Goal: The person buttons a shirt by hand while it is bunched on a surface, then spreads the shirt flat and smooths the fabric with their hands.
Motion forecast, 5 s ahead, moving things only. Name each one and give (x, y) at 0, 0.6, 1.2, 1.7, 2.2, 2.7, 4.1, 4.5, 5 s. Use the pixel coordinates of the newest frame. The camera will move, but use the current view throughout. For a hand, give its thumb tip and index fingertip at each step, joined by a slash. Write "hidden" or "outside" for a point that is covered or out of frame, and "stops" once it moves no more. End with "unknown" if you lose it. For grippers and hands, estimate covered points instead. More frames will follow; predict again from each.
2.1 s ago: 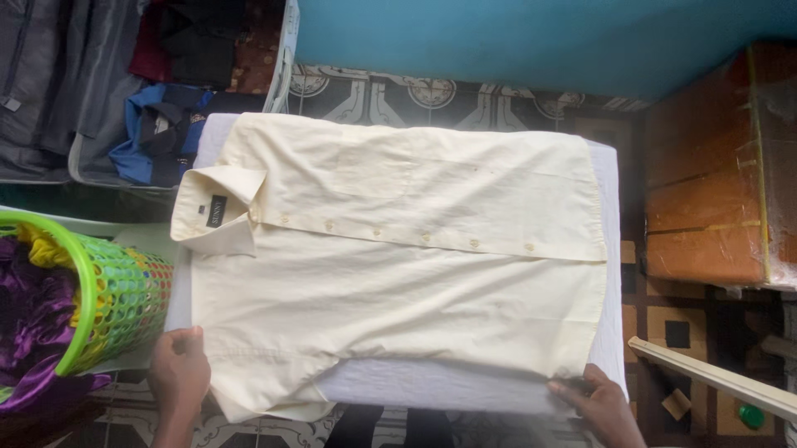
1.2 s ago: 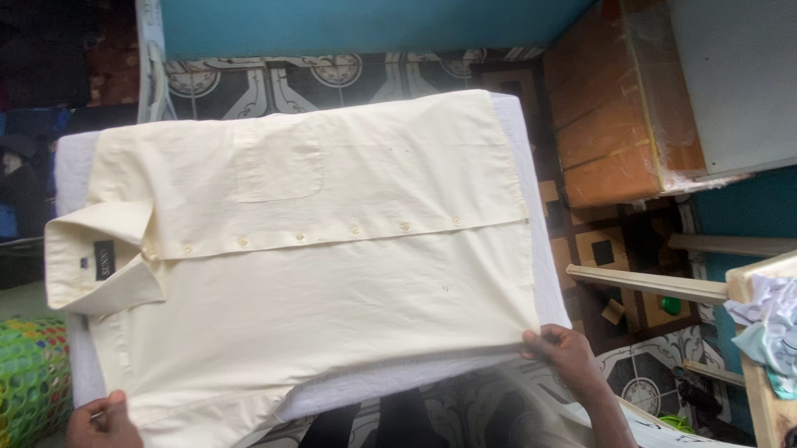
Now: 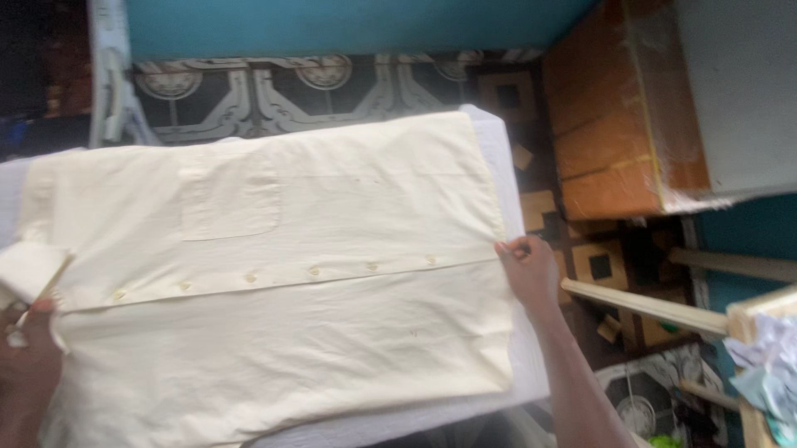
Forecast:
cream button-up shirt: (264, 284) (293, 281) (308, 265) (313, 289) (291, 295) (305, 297) (305, 291) (284, 291) (276, 294)
left hand: (38, 320)/(39, 326) (1, 388)/outside outside outside (57, 203)/(40, 216) (31, 168)/(24, 176) (5, 255)/(5, 270) (26, 300)/outside outside
right hand: (496, 247)/(511, 253) (495, 297)/(520, 303) (502, 328)/(532, 329) (531, 313)/(542, 320) (452, 135)/(467, 131) (460, 131)/(480, 124) (412, 231)/(431, 185) (421, 228)/(443, 185) (424, 225)/(447, 185)

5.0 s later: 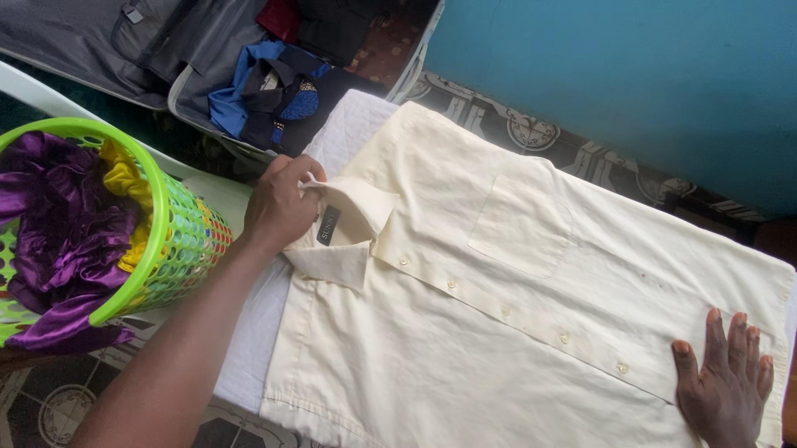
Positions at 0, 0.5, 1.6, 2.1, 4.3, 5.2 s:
cream button-up shirt: (529, 329) (526, 324) (526, 339) (463, 305) (493, 315) (517, 332)
left hand: (319, 191)/(317, 181) (368, 170)/(333, 157) (408, 106)/(386, 74) (256, 326)/(236, 329) (277, 241)/(280, 246) (311, 207)/(290, 204)
right hand: (676, 341)/(720, 314) (677, 339)/(723, 312) (685, 353)/(727, 317) outside (784, 439)/outside (745, 417)/(761, 431)

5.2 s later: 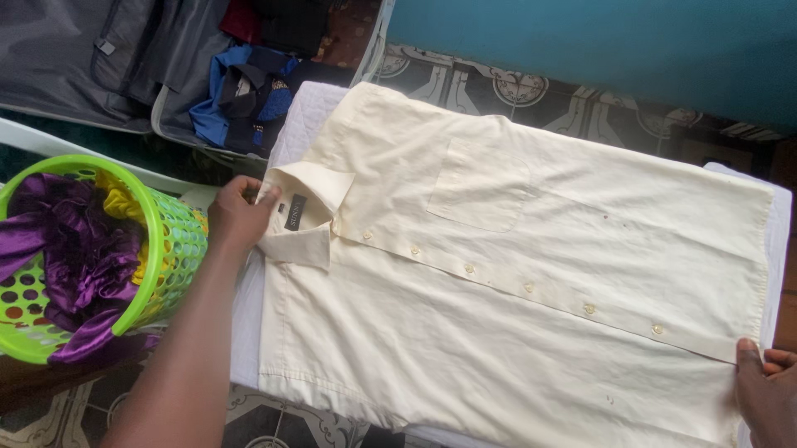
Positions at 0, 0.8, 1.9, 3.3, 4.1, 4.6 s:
cream button-up shirt: (498, 289) (509, 280) (474, 274) (500, 284) (506, 285) (501, 280)
left hand: (281, 194)/(263, 193) (281, 336)/(274, 342) (374, 309)/(364, 282) (512, 392)/(502, 326) stops
right hand: (748, 348)/(768, 360) (657, 388)/(695, 394) (597, 378)/(663, 343) (600, 371)/(630, 333) (774, 349)/(789, 362) (774, 355)/(777, 356)

